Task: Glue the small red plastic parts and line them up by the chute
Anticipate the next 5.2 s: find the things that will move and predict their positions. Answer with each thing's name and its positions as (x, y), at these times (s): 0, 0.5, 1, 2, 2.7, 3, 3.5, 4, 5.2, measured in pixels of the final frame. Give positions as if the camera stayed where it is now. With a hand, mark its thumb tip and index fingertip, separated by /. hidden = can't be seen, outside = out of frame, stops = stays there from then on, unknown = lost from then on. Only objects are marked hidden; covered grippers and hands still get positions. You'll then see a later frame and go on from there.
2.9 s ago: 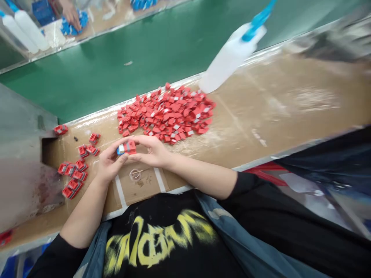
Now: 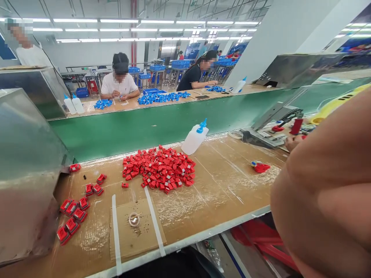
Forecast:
red toy car body: (101, 178) (101, 178) (102, 176) (119, 196) (124, 197) (125, 196) (124, 197) (124, 197) (113, 191)
thin glue applicator stick: (134, 219) (134, 219) (134, 219) (136, 217) (132, 191) (131, 190) (130, 190) (130, 188) (138, 209)

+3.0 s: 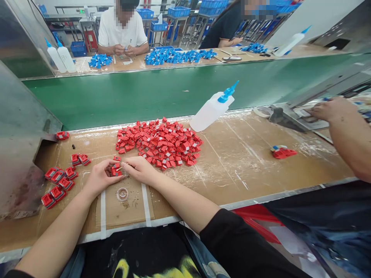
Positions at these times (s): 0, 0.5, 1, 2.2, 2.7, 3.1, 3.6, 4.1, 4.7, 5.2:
red toy car body: (116, 170) (115, 170) (115, 170) (102, 165) (93, 156) (109, 152) (115, 161) (114, 159) (119, 162) (161, 184)
red toy car body: (84, 159) (84, 159) (84, 159) (84, 159) (84, 159) (84, 159) (84, 159) (84, 159) (84, 159) (94, 160)
small red plastic part: (117, 158) (117, 158) (117, 158) (117, 158) (120, 154) (123, 149) (117, 159) (118, 157) (121, 160) (160, 179)
thin glue applicator stick: (121, 165) (120, 165) (119, 163) (125, 186) (122, 193) stops
left hand: (125, 177)/(119, 165) (124, 176)/(119, 165) (124, 176)/(119, 166) (112, 168)/(108, 157) (103, 161)/(95, 146) (117, 159)/(112, 145) (125, 168)/(123, 153) (122, 165)/(121, 153) (125, 168)/(122, 158) (114, 173)/(110, 154)
right hand: (121, 165)/(132, 171) (121, 166)/(130, 171) (119, 165)/(130, 171) (123, 179)/(138, 180) (113, 163)/(114, 157) (122, 148)/(120, 143) (118, 163)/(118, 157) (117, 175)/(114, 148) (115, 178)/(112, 154) (159, 189)/(158, 172)

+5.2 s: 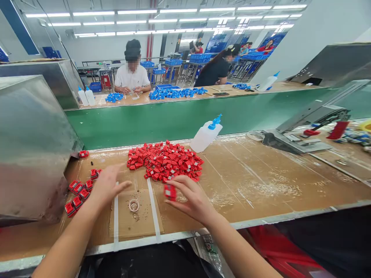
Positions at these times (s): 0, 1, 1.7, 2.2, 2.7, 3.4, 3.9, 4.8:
red toy car body: (170, 192) (239, 173) stops
red toy car body: (110, 174) (130, 176) (133, 179) (133, 179) (133, 179) (134, 180) (134, 180) (113, 164)
thin glue applicator stick: (134, 205) (135, 203) (139, 176) (138, 176) (139, 176) (139, 177) (139, 177) (135, 204)
left hand: (130, 183)/(126, 168) (137, 183)/(133, 170) (139, 187)/(135, 175) (139, 186)/(136, 175) (140, 187)/(136, 176) (140, 188)/(137, 176) (140, 188)/(137, 176) (120, 166)/(113, 159)
right hand: (168, 200)/(167, 183) (135, 201)/(145, 205) (140, 173)/(146, 182) (140, 174)/(146, 183) (142, 173)/(148, 183) (141, 175)/(148, 183) (141, 174)/(148, 183) (131, 171)/(137, 173)

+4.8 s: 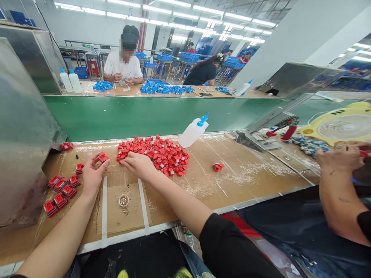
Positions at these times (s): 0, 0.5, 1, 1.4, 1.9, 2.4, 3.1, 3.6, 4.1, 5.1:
red toy car body: (102, 158) (105, 161) (118, 170) (119, 171) (120, 169) (125, 173) (142, 176) (205, 180) (219, 172) (219, 172)
red toy car body: (79, 168) (79, 168) (79, 168) (79, 168) (79, 168) (79, 168) (80, 169) (86, 165) (116, 165) (122, 173)
small red plastic part: hidden (121, 165) (120, 168) (120, 169) (121, 167) (125, 171) (141, 175) hidden hidden hidden
thin glue applicator stick: (125, 198) (125, 198) (125, 198) (125, 198) (125, 198) (125, 198) (125, 198) (125, 198) (125, 198) (129, 171)
left hand: (109, 161)/(101, 153) (113, 165)/(106, 155) (124, 176)/(123, 163) (124, 176)/(123, 163) (126, 175)/(123, 163) (130, 178)/(128, 170) (92, 169)/(82, 165) (92, 167)/(89, 164) (125, 171)/(120, 158) (130, 180)/(126, 169)
right hand: (122, 165)/(127, 167) (122, 167)/(123, 166) (123, 170)/(119, 169) (125, 173)/(118, 170) (120, 189)/(119, 156) (119, 186)/(117, 166) (148, 180)/(134, 171) (199, 180)/(206, 172) (124, 197)/(137, 194) (132, 169)/(140, 176)

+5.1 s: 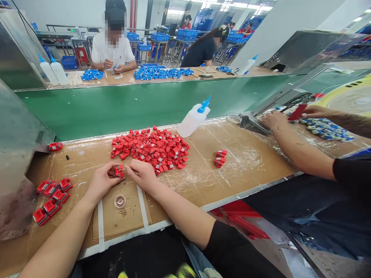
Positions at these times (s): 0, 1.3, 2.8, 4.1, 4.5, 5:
red toy car body: (117, 171) (118, 172) (119, 172) (95, 161) (99, 162) (99, 160)
small red plastic part: hidden hidden hidden hidden (117, 165) (115, 174)
thin glue applicator stick: (123, 169) (124, 169) (125, 168) (120, 200) stops
left hand: (125, 179)/(121, 167) (124, 179)/(122, 168) (125, 178)/(121, 168) (107, 162)/(99, 155) stops
right hand: (126, 168)/(135, 174) (126, 168)/(137, 174) (127, 167)/(137, 174) (120, 160)/(123, 160) (118, 168)/(118, 166) (117, 175)/(116, 173)

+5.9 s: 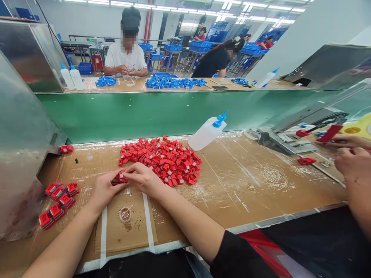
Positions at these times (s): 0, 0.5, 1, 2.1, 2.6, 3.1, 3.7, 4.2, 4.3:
red toy car body: (120, 178) (120, 176) hidden (150, 207) (240, 173) stops
red toy car body: (72, 188) (72, 188) (72, 188) (72, 188) (94, 176) (120, 179) (123, 181) stops
small red plastic part: (122, 177) (121, 174) hidden (147, 206) hidden hidden hidden hidden hidden
thin glue applicator stick: (126, 212) (126, 212) (126, 212) (126, 212) (126, 212) (128, 208) (135, 192) (134, 180) (133, 181)
left hand: (128, 183)/(127, 170) (125, 182)/(123, 169) (126, 178)/(124, 167) (125, 197)/(125, 183) (101, 183)/(98, 169) (128, 185)/(125, 170) (131, 190)/(128, 174) stops
right hand: (128, 178)/(122, 176) (127, 179)/(121, 177) (127, 186)/(119, 171) (147, 218)/(144, 198) (201, 176)/(202, 171) (129, 209)/(138, 207) (139, 190)/(147, 197) (137, 180)/(140, 187) (138, 180)/(141, 188)

